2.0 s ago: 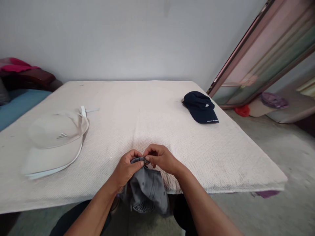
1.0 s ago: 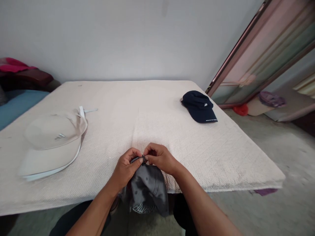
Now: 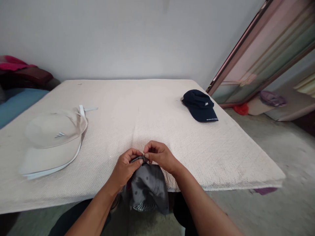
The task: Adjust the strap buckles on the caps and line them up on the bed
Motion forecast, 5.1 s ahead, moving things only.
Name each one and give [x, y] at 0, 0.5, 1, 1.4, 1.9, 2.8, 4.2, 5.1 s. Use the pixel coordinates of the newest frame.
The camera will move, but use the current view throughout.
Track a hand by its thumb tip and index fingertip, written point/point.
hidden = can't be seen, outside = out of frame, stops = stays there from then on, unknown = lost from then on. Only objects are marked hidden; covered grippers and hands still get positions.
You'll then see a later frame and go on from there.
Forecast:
right hand: [144, 156]/[146, 153] [146, 155]/[148, 151] [146, 159]/[146, 155] [148, 161]/[147, 157] [149, 158]/[151, 157] [146, 156]/[150, 157] [145, 156]/[148, 157] [144, 155]/[147, 156]

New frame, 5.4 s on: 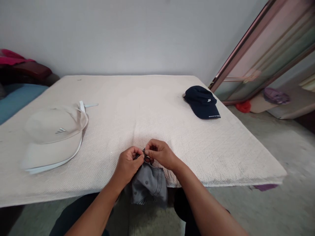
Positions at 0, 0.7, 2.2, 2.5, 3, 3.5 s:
gray baseball cap: [149, 182] [149, 183] [151, 185] [152, 184] [151, 185] [140, 184]
left hand: [145, 154]/[143, 156] [145, 158]/[143, 159] [140, 161]/[140, 161] [139, 159]/[141, 158] [141, 153]/[145, 154] [123, 147]/[122, 152]
right hand: [145, 152]/[147, 152] [148, 159]/[144, 152] [151, 162]/[152, 154] [152, 163]/[152, 154] [154, 157]/[155, 153] [151, 155]/[149, 154]

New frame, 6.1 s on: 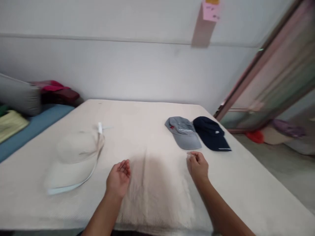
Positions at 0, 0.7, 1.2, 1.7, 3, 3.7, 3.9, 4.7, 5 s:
beige baseball cap: [75, 157] [75, 157] [76, 150] [101, 139] [150, 218] [152, 225] [152, 226] [151, 228] [151, 230]
left hand: [124, 165]/[123, 162] [74, 189]/[70, 189] [76, 169]/[76, 176] [105, 168]/[108, 180] [141, 188]/[146, 185] [145, 179]/[148, 179] [144, 182]/[147, 179] [146, 185]/[149, 181] [148, 187]/[150, 183]
right hand: [190, 155]/[192, 154] [185, 156]/[185, 155] [186, 156]/[186, 154] [166, 162]/[167, 162] [167, 188]/[160, 184] [169, 167]/[164, 165] [172, 167]/[169, 166] [160, 189]/[162, 201] [159, 186]/[160, 197]

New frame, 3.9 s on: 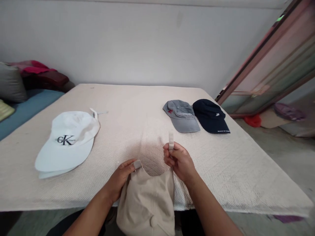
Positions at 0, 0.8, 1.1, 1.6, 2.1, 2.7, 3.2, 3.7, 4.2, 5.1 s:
beige baseball cap: [147, 202] [145, 204] [145, 205] [145, 208] [145, 209] [146, 210] [147, 211] [144, 208] [146, 208] [147, 210]
left hand: [138, 164]/[142, 161] [140, 167]/[143, 162] [142, 168]/[144, 164] [144, 171]/[145, 175] [144, 172]/[145, 175] [147, 177]/[146, 177] [147, 172]/[146, 180] [143, 172]/[146, 170] [144, 173]/[146, 169] [148, 177]/[151, 175]
right hand: [167, 149]/[164, 148] [154, 170]/[156, 180] [153, 167]/[154, 177] [152, 169]/[156, 175] [150, 171]/[155, 174] [151, 172]/[155, 174] [150, 173]/[153, 175] [155, 164]/[153, 169] [156, 169]/[158, 169] [152, 171]/[149, 172]

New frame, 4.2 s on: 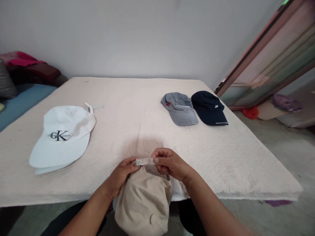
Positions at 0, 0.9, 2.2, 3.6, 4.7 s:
beige baseball cap: [144, 199] [145, 201] [147, 204] [148, 203] [127, 161]
left hand: [141, 166]/[144, 162] [145, 170]/[149, 168] [146, 176]/[149, 169] [146, 165]/[148, 171] [100, 139]/[104, 134]
right hand: [153, 162]/[155, 162] [149, 164]/[146, 165] [149, 169]/[147, 164] [147, 165]/[145, 164] [160, 147]/[153, 148]

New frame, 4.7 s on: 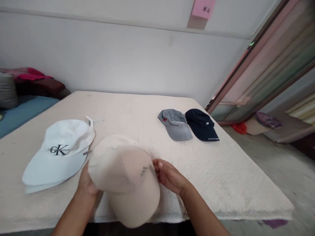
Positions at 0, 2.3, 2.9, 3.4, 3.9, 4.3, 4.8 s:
beige baseball cap: [126, 177] [147, 121] stops
white CK baseball cap: [60, 149] [60, 149] [72, 142] [136, 172] [128, 197] [143, 204] [148, 212]
right hand: [158, 163]/[151, 163] [133, 155]/[134, 152] [130, 155]/[131, 154] [151, 146]/[148, 144] [152, 188]/[142, 178] [161, 167]/[158, 165] [166, 157]/[160, 162]

